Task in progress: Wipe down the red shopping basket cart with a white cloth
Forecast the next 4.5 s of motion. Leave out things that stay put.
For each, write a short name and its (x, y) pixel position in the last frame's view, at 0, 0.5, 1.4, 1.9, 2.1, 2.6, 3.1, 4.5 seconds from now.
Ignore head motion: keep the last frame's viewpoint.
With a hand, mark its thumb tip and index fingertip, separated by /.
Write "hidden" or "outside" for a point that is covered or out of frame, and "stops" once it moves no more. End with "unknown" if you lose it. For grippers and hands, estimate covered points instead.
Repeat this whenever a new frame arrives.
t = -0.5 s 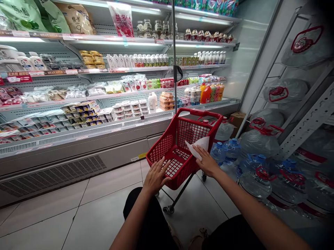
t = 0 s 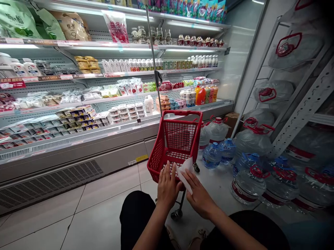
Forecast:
red shopping basket cart: (176, 147) (178, 148) (175, 150) (181, 152) (183, 152) (189, 152) (188, 152) (193, 153)
white cloth: (186, 172) (200, 159) (213, 165) (216, 166) (212, 167) (192, 158) (201, 161) (187, 158)
left hand: (181, 181)/(176, 166) (175, 172)/(177, 160) (189, 179)/(191, 164) (194, 173)/(196, 158) (176, 159)/(177, 148) (174, 156)/(175, 146) (170, 156)/(173, 144) (177, 160)/(180, 145)
right hand: (191, 190)/(182, 172) (205, 169)/(198, 157) (216, 176)/(214, 164) (205, 175)/(208, 160) (203, 171)/(203, 156) (183, 164)/(183, 150) (193, 168)/(194, 153) (180, 162)/(180, 149)

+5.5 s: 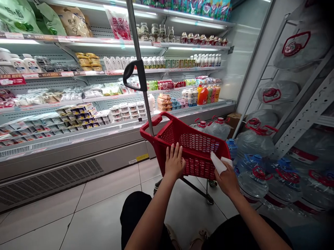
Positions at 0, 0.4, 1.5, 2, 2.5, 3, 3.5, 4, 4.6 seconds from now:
red shopping basket cart: (185, 149) (184, 149) (175, 146) (176, 149) (177, 149) (182, 149) (186, 156) stops
white cloth: (220, 163) (211, 169) (189, 177) (182, 172) (187, 164) (178, 169) (208, 155) (223, 154) (199, 160)
left hand: (184, 159)/(183, 147) (191, 166)/(190, 153) (177, 169)/(173, 158) (164, 166)/(160, 155) (168, 170)/(165, 157) (168, 170)/(163, 157) (164, 168)/(163, 156) (170, 168)/(170, 156) (182, 170)/(182, 156)
right hand: (214, 169)/(214, 161) (203, 175)/(202, 175) (195, 196)/(179, 178) (186, 181)/(175, 171) (192, 170)/(180, 162) (187, 176)/(172, 165) (209, 166)/(200, 152) (228, 163)/(217, 148) (205, 168)/(192, 155)

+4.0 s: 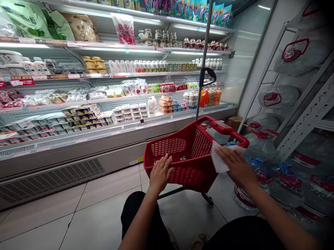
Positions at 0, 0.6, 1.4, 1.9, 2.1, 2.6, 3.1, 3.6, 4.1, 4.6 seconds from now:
red shopping basket cart: (187, 158) (187, 157) (179, 155) (174, 155) (171, 156) (170, 154) (173, 158) (182, 154) (186, 147) (186, 149)
white cloth: (223, 156) (200, 161) (212, 158) (211, 166) (210, 185) (258, 137) (216, 147) (212, 141) (184, 163) (207, 143)
left hand: (172, 168)/(172, 157) (183, 170)/(184, 157) (203, 167)/(198, 150) (194, 167)/(189, 149) (198, 167)/(195, 150) (202, 165)/(196, 147) (182, 166)/(179, 153) (161, 167)/(159, 159) (177, 178)/(172, 162) (180, 188)/(178, 171)
right hand: (229, 164)/(218, 150) (206, 168)/(193, 155) (218, 171)/(201, 156) (218, 181)/(200, 170) (219, 190)/(201, 182) (248, 147)/(243, 132) (203, 157)/(198, 144) (208, 152)/(200, 141) (187, 167)/(175, 159) (207, 150)/(199, 141)

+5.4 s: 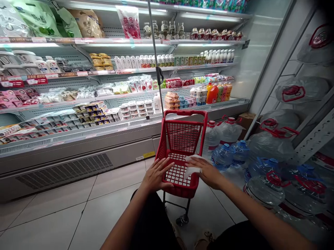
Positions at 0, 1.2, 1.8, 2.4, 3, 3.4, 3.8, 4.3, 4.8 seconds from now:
red shopping basket cart: (181, 151) (186, 150) (187, 153) (187, 153) (186, 153) (188, 150) stops
white cloth: (193, 167) (214, 171) (220, 177) (198, 164) (202, 158) (184, 151) (212, 157) (197, 158) (196, 158)
left hand: (174, 188)/(174, 164) (193, 171)/(191, 153) (190, 167)/(190, 153) (187, 167)/(187, 152) (184, 162)/(181, 147) (190, 166)/(187, 147) (182, 163)/(180, 150) (182, 161)/(182, 146) (183, 161)/(181, 151)
right hand: (194, 171)/(186, 165) (217, 172)/(210, 162) (223, 183)/(217, 162) (193, 172)/(189, 156) (197, 164)/(193, 150) (175, 163)/(171, 149) (209, 163)/(203, 149) (196, 162)/(190, 149) (196, 164)/(189, 149)

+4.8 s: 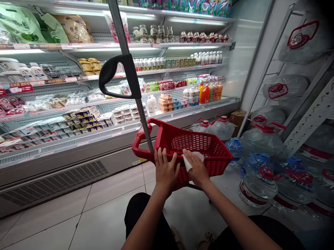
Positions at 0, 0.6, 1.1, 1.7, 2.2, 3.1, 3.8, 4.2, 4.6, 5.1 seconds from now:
red shopping basket cart: (184, 153) (183, 151) (185, 150) (189, 153) (192, 149) (188, 149) (186, 149) (191, 152) (193, 157) (192, 158)
white cloth: (192, 160) (224, 160) (211, 169) (209, 191) (212, 179) (195, 182) (188, 172) (200, 165) (215, 160) (246, 152)
left hand: (179, 163)/(176, 153) (181, 161)/(179, 148) (186, 160)/(186, 148) (190, 165)/(181, 153) (185, 168)/(185, 156) (180, 172)/(183, 162) (164, 165)/(161, 152) (171, 171)/(165, 156) (177, 170)/(175, 157) (185, 175)/(186, 162)
right hand: (192, 166)/(183, 150) (222, 164)/(215, 152) (214, 176)/(202, 158) (210, 198)/(198, 182) (218, 193)/(207, 177) (204, 202)/(188, 181) (190, 178)/(181, 166) (204, 169)/(192, 158) (209, 170)/(204, 155) (247, 160)/(239, 144)

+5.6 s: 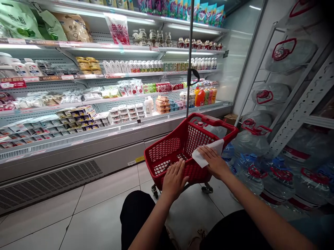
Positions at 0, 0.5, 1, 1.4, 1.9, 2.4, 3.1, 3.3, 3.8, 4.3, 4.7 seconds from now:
red shopping basket cart: (186, 153) (180, 151) (180, 147) (180, 145) (183, 147) (182, 146) (190, 147) (191, 150) (195, 152) (197, 153) (198, 154)
white cloth: (207, 153) (187, 166) (190, 153) (194, 179) (207, 164) (203, 171) (213, 167) (217, 169) (208, 162) (191, 160) (210, 164)
left hand: (188, 177)/(185, 162) (185, 179)/(180, 160) (176, 175)/(172, 159) (186, 181)/(185, 164) (183, 171)/(182, 158) (190, 182)/(191, 166) (193, 169)/(198, 154) (181, 164)/(190, 152) (183, 161)/(187, 149) (185, 162)/(192, 147) (179, 158)/(182, 146)
right hand: (205, 160)/(197, 149) (185, 176)/(177, 164) (192, 159)/(186, 149) (196, 185)/(188, 172) (210, 172)/(205, 159) (195, 182)/(193, 167) (202, 170)/(202, 156) (213, 173)/(206, 159) (198, 165)/(197, 151) (171, 160)/(169, 148) (204, 167)/(200, 154)

